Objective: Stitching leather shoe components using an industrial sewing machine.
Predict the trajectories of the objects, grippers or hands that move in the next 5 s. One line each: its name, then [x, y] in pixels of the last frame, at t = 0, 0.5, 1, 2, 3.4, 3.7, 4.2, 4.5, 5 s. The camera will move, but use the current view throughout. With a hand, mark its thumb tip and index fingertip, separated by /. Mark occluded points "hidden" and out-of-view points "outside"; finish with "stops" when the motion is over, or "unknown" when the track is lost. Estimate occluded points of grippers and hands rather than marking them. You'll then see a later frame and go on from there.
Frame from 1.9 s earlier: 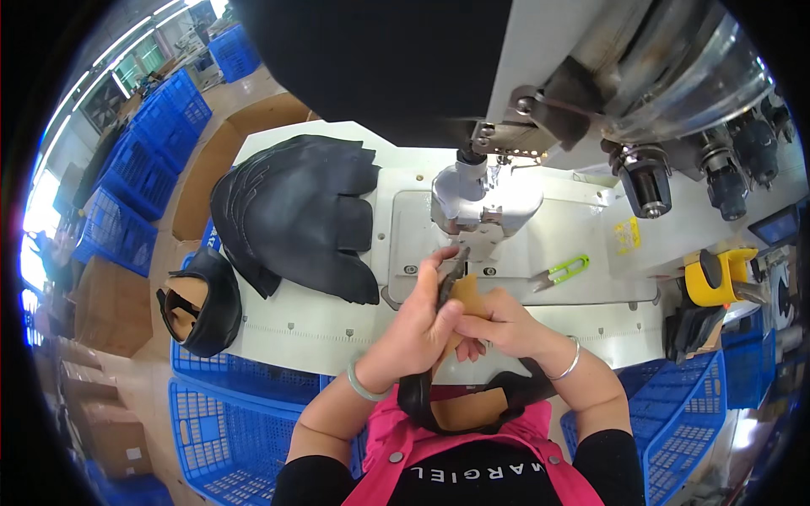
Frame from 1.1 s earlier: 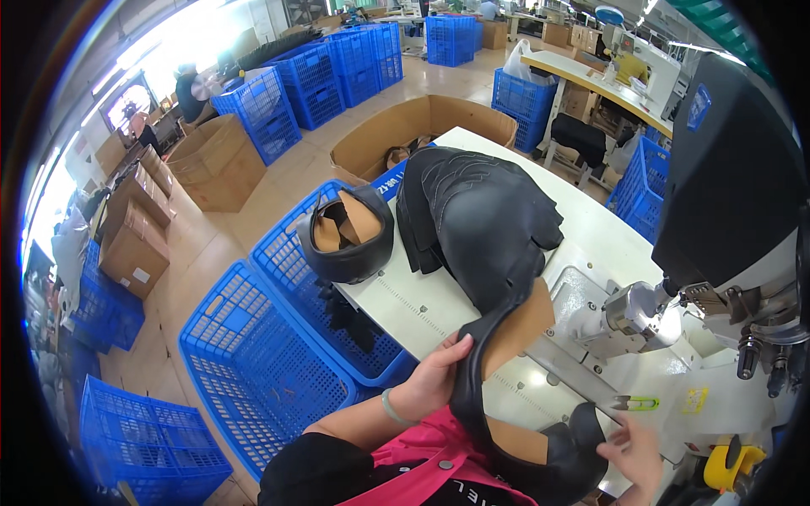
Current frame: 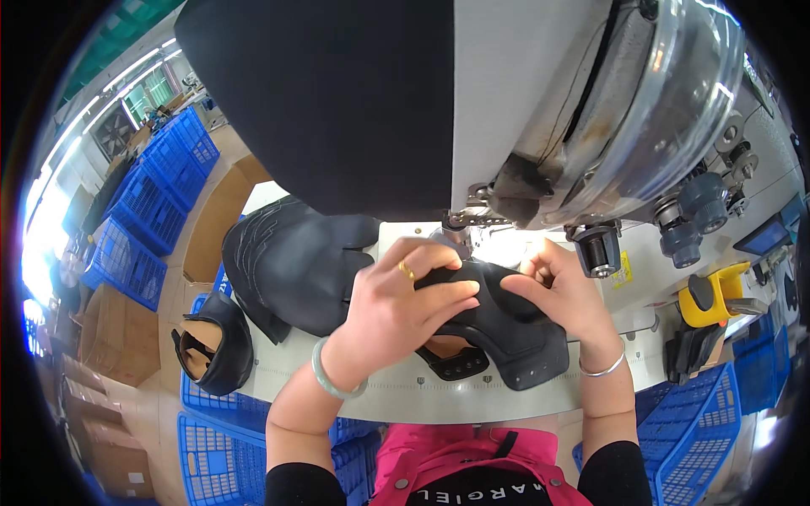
black leather shoe upper with tan lining: [487, 314] [485, 314] [491, 307] [490, 304] [487, 297] [489, 302] [493, 298] [496, 305] [493, 316]
left hand: [466, 317]/[470, 290] [453, 351]/[470, 301] [458, 340]/[474, 290] [459, 329]/[469, 283] [424, 299]/[455, 268] [437, 314]/[470, 286] [440, 292]/[467, 271] [425, 299]/[466, 273] [440, 336]/[472, 303]
right hand: [505, 281]/[523, 279] [509, 273]/[531, 270] [518, 267]/[534, 271] [518, 257]/[523, 265] [527, 284]/[533, 287] [525, 279]/[526, 279] [526, 269]/[532, 272] [533, 309]/[516, 286] [541, 318]/[482, 282]

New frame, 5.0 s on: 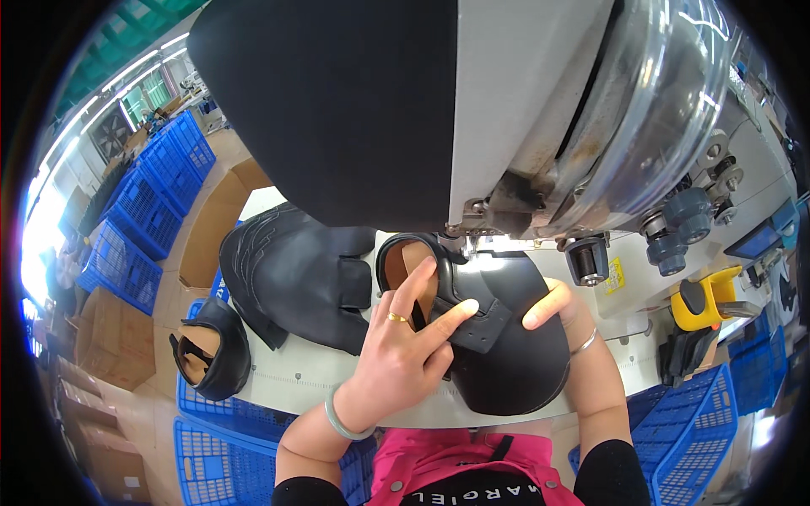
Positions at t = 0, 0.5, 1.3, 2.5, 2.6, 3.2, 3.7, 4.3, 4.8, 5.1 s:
black leather shoe upper with tan lining: [487, 323] [479, 325] [466, 332] [441, 322] [440, 322] [440, 316] [438, 314] [493, 299] stops
left hand: [435, 342]/[466, 309] [409, 308]/[455, 281] [453, 318]/[465, 304] [445, 277]/[450, 261] [446, 275]/[450, 259] [443, 259]/[443, 250] [442, 259]/[443, 251] [453, 305]/[461, 277] [464, 305]/[465, 281] [453, 308]/[459, 286]
right hand: [534, 324]/[477, 289] [519, 326]/[467, 284] [495, 336]/[467, 297] [479, 312]/[456, 290] [479, 312]/[457, 290] [480, 305]/[461, 284] [480, 302]/[470, 283] [544, 263]/[545, 237] [542, 257]/[542, 240] [543, 251]/[543, 231]

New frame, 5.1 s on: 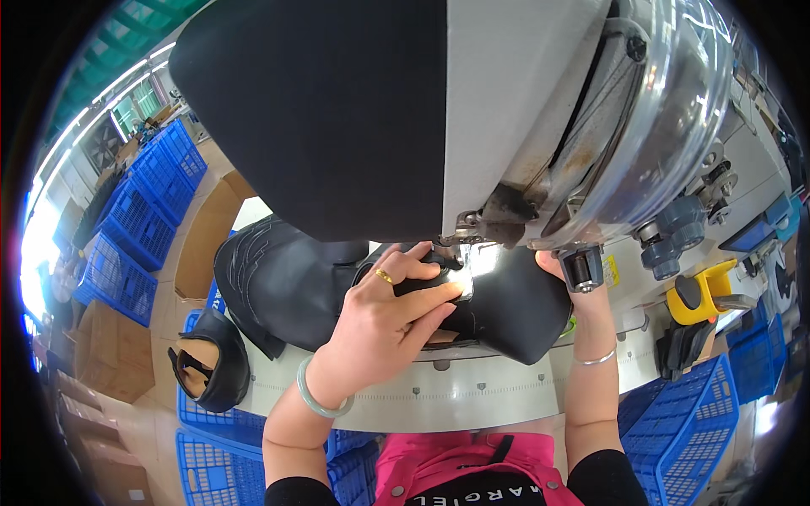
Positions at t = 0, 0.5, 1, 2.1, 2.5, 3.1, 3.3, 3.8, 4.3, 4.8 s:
black leather shoe upper with tan lining: [483, 301] [484, 304] [478, 299] [467, 318] [468, 314] [473, 305] [473, 304] [475, 305] [486, 298] [476, 346]
left hand: [450, 313]/[455, 292] [446, 305]/[453, 289] [415, 323]/[454, 285] [432, 318]/[444, 275] [437, 325]/[465, 279] [446, 345]/[483, 299] [446, 334]/[480, 291] [446, 330]/[475, 291] [446, 335]/[475, 296] [459, 411]/[453, 359]
right hand: [538, 253]/[537, 232] [540, 257]/[539, 236] [561, 289]/[556, 268] [515, 326]/[497, 288] [519, 323]/[486, 317] [515, 307]/[494, 262] [518, 307]/[496, 258] [520, 302]/[495, 260] [550, 281]/[543, 246] [497, 406]/[497, 370]

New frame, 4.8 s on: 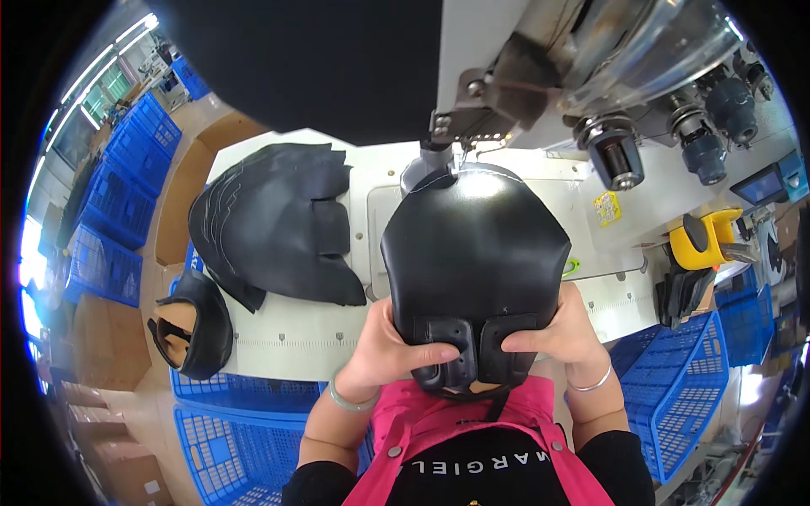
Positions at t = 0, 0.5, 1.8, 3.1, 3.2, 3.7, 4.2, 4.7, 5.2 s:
black leather shoe upper with tan lining: [473, 278] [401, 306] [190, 328] stops
black leather vamp piece: [286, 221] [286, 221] [286, 221] [427, 297] [425, 308] [433, 306] [468, 294] [430, 228] [445, 233]
black leather vamp piece: hidden hidden hidden [343, 218] [371, 226] [364, 230] [275, 214] stops
left hand: [457, 354]/[447, 295] [411, 375]/[397, 332] [246, 232]/[221, 213] [405, 253]/[381, 249] [394, 247]/[371, 230] [357, 211]/[325, 192] [423, 270]/[419, 255] [403, 165]/[393, 149] [412, 319]/[414, 301]
right hand: [499, 347]/[497, 305] [449, 360]/[440, 320] [443, 295]/[432, 287] [468, 312]/[448, 277] [467, 309]/[451, 282] [488, 309]/[479, 294] [503, 295]/[477, 252] [521, 272]/[520, 247] [708, 272]/[711, 270]

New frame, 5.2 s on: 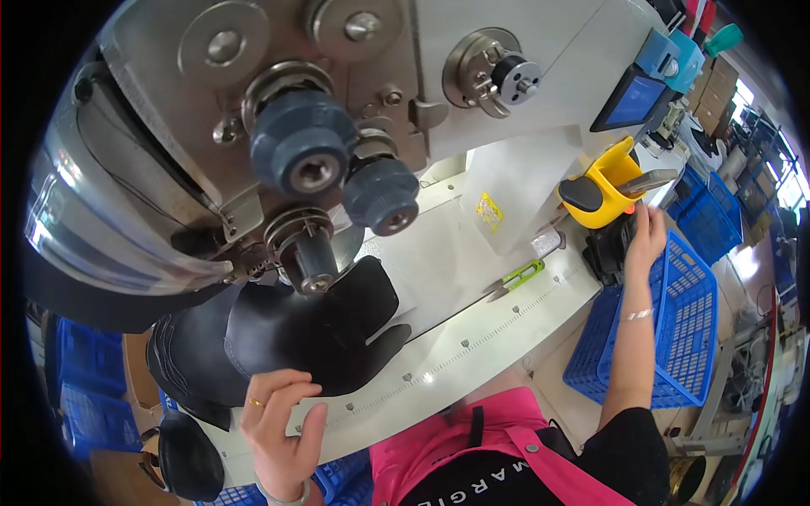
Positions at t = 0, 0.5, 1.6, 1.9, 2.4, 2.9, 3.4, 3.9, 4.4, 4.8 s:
black leather quarter piece with tan lining: hidden [682, 216] [440, 279] [445, 280] [444, 293] [443, 282] [442, 287] [438, 279] [496, 307] [449, 309]
green thread snips: [515, 278] [515, 278] [526, 318] [510, 367] [483, 406] [485, 411] [496, 356] [507, 277] stops
left hand: [321, 405]/[313, 391] [355, 418]/[347, 393] [461, 412]/[480, 387] [459, 403]/[467, 379] [447, 379]/[439, 377] [459, 380]/[447, 374] [440, 374]/[435, 370] [444, 397]/[430, 374] [437, 422]/[431, 386] [414, 396]/[413, 382]
right hand: [632, 211]/[636, 206] [674, 234]/[680, 223] [537, 313]/[522, 327] [511, 376]/[502, 382] [480, 416]/[495, 413] [480, 396]/[496, 427] [490, 394]/[516, 412] [474, 328]/[458, 313] [430, 378]/[431, 360] [459, 344]/[441, 341]

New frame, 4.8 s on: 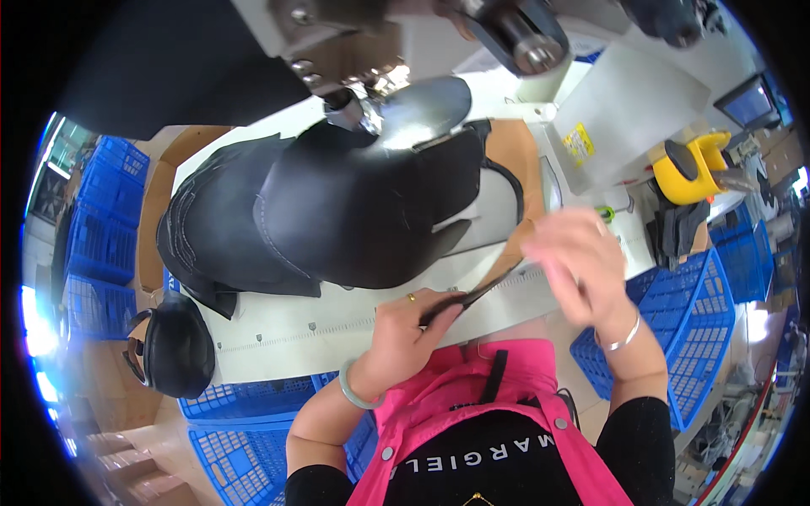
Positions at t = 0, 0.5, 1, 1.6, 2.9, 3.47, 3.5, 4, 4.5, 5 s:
black leather vamp piece: [358, 200] [366, 204] [389, 197] [382, 194] [383, 187] [420, 220] [420, 220] [422, 217] [429, 215] [428, 213]
black leather quarter piece with tan lining: [521, 228] [489, 190] [464, 185] [461, 191] [459, 184] [444, 135] [444, 135] [443, 131] [443, 124] [442, 121]
left hand: [457, 314]/[460, 298] [376, 272]/[396, 244] [412, 210]/[438, 196] [388, 212]/[412, 186] [455, 244]/[401, 159] [345, 244]/[377, 168] [347, 244]/[378, 169] [354, 236]/[372, 164] [349, 221]/[365, 154] [353, 218]/[366, 154]
right hand: [532, 267]/[516, 256] [482, 204]/[465, 185] [454, 175]/[445, 137] [457, 187]/[449, 144] [468, 200]/[433, 159] [458, 191]/[434, 151] [458, 191]/[434, 151] [461, 182]/[434, 147] [447, 171]/[442, 142] [446, 159]/[431, 130]

